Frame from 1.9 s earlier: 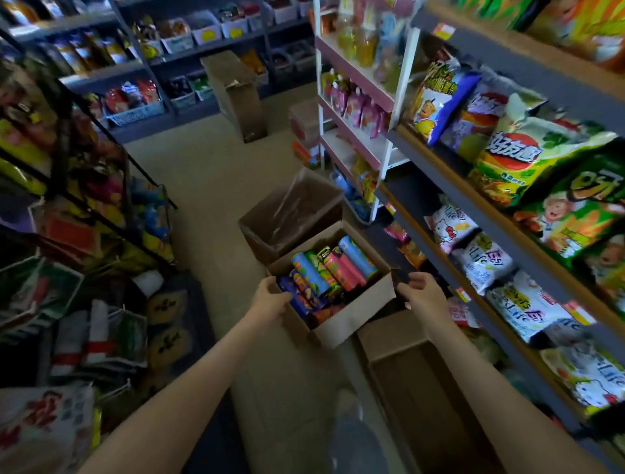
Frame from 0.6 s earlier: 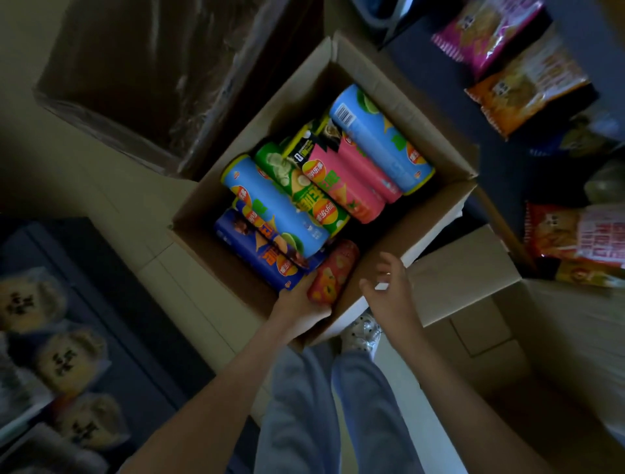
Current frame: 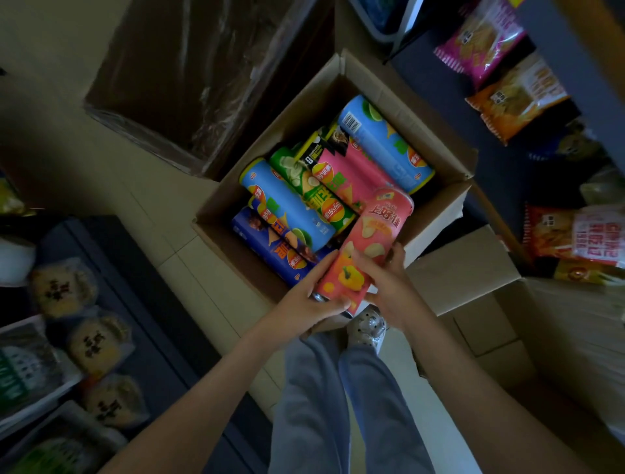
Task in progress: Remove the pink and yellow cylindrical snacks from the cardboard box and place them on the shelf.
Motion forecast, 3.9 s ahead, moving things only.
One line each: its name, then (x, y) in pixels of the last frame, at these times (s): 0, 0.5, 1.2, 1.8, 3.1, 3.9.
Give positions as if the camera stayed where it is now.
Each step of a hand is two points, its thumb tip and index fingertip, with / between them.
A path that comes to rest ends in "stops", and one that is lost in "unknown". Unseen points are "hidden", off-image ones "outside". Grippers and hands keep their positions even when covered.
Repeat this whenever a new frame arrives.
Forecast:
pink and yellow Oishi chip can: (364, 249) (409, 238) (522, 310) hidden hidden hidden
left hand: (347, 303)/(340, 257) (398, 270)/(385, 216) (522, 374)/(523, 277) unknown
right hand: (352, 252)/(377, 234) (388, 264)/(441, 202) (502, 368)/(597, 277) unknown

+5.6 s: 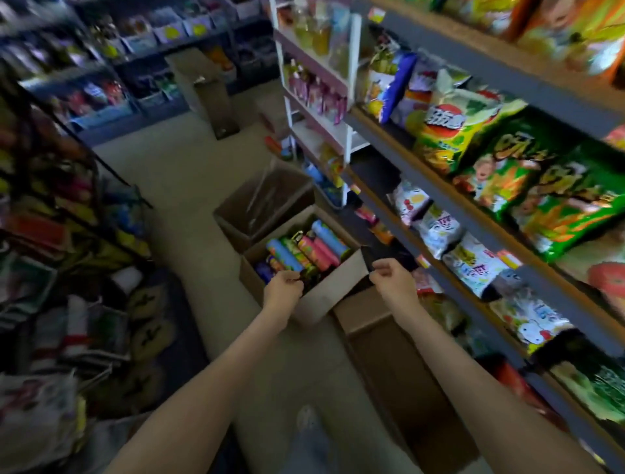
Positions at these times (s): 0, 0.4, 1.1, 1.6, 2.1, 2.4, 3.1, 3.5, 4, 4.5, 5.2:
light blue Lay's chip can: (285, 256) (285, 256) (285, 257) (284, 256) (278, 221) (284, 166) (501, 48) hidden hidden hidden hidden
pink Lay's chip can with black band: (312, 251) (312, 251) (308, 246) (308, 248) (306, 218) (309, 169) (572, 61) hidden hidden hidden hidden
left hand: (301, 287)/(303, 280) (272, 246)/(269, 241) (294, 264)/(276, 259) (297, 258)/(273, 254) (292, 227)/(268, 218) (297, 179)/(275, 156) (507, 105)/outside unknown
right hand: (374, 274)/(371, 266) (326, 226)/(327, 223) (311, 255)/(321, 247) (308, 258)/(316, 242) (296, 222)/(311, 219) (297, 174)/(316, 172) (542, 95)/outside unknown

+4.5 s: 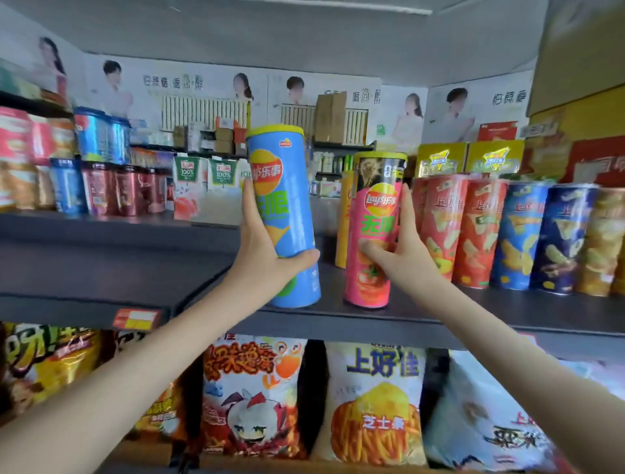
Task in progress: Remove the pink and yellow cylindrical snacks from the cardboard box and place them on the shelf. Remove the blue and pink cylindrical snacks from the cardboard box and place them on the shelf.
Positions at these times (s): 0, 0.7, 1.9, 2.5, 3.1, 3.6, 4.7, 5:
light blue Lay's chip can: (283, 217) (335, 226) (311, 220) (315, 217) (317, 216) (337, 231) hidden hidden
pink Lay's chip can with black band: (374, 231) (397, 228) (387, 224) (386, 223) (387, 223) (414, 237) hidden hidden
left hand: (315, 254)/(253, 178) (353, 261)/(310, 195) (327, 246)/(301, 220) (329, 248)/(319, 198) (327, 249)/(315, 197) (293, 316)/(281, 283) unknown
right hand: (363, 241)/(402, 184) (374, 258)/(410, 196) (371, 247)/(400, 203) (376, 245)/(397, 198) (377, 250)/(397, 202) (336, 298)/(329, 281) outside outside

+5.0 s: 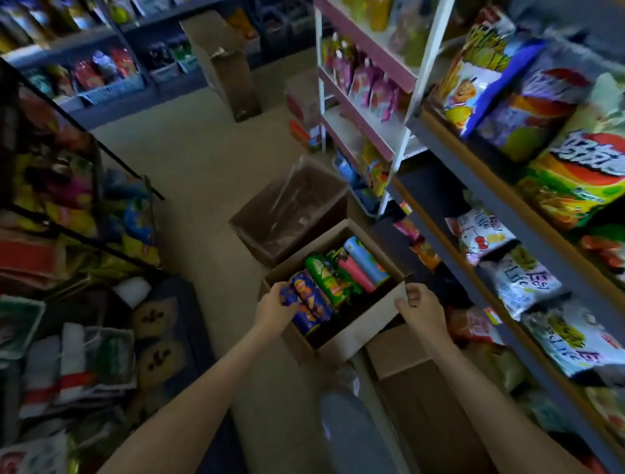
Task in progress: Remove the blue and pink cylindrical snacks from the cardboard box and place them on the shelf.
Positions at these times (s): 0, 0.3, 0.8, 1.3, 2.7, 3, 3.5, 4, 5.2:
green Lay's chip can: (327, 281) (327, 281) (324, 275) (332, 269) (315, 265) (316, 264) (317, 264) (310, 231) outside
light blue Lay's chip can: (366, 261) (366, 261) (366, 261) (366, 261) (367, 258) (368, 259) (365, 263) (366, 248) outside
left hand: (296, 306)/(287, 287) (301, 286)/(291, 276) (306, 289)/(302, 274) (314, 278)/(324, 256) (318, 279)/(303, 272) (319, 279)/(305, 270) (321, 279)/(305, 270) (316, 251)/(298, 244) outside
right hand: (397, 300)/(404, 287) (358, 291)/(364, 283) (327, 295)/(341, 280) (347, 287)/(350, 266) (360, 277)/(368, 253) (362, 270)/(369, 251) (362, 273)/(367, 253) (364, 260)/(363, 234) outside

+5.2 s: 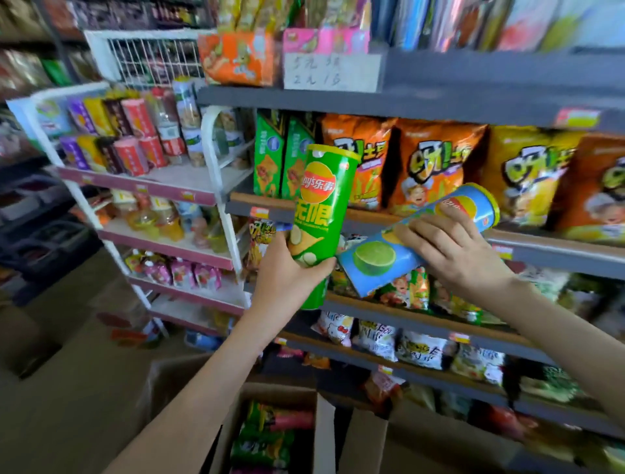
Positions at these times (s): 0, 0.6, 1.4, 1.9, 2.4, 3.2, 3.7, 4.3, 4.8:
green Lay's chip can: (318, 225) outside outside outside outside outside outside outside outside
light blue Lay's chip can: (418, 239) outside outside outside outside outside outside outside outside
left hand: (334, 260)/(306, 242) outside outside outside outside outside outside outside outside
right hand: (429, 243)/(404, 218) outside outside outside outside outside outside outside outside

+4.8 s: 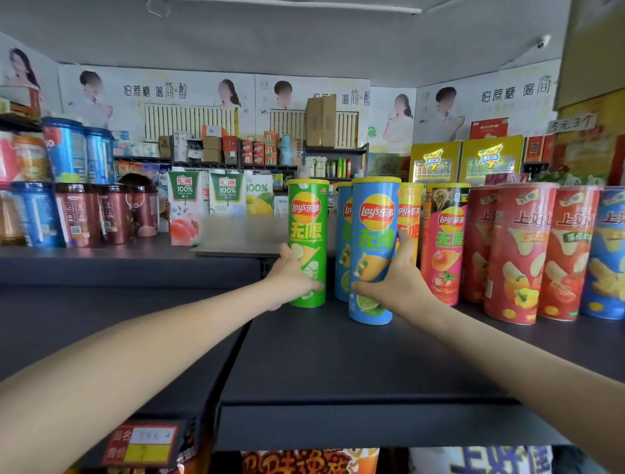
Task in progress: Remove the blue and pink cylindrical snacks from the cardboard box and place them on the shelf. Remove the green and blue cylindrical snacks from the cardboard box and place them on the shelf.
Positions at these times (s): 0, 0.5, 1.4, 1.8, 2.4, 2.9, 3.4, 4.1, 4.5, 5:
light blue Lay's chip can: (373, 251) (368, 251) (363, 250) (371, 267) hidden hidden hidden hidden hidden hidden
left hand: (322, 283)/(296, 254) (327, 280)/(299, 253) (314, 285)/(281, 253) (241, 330)/(238, 310) unknown
right hand: (352, 286)/(387, 233) (345, 284)/(373, 258) (341, 283)/(374, 262) (280, 317)/(279, 299) unknown

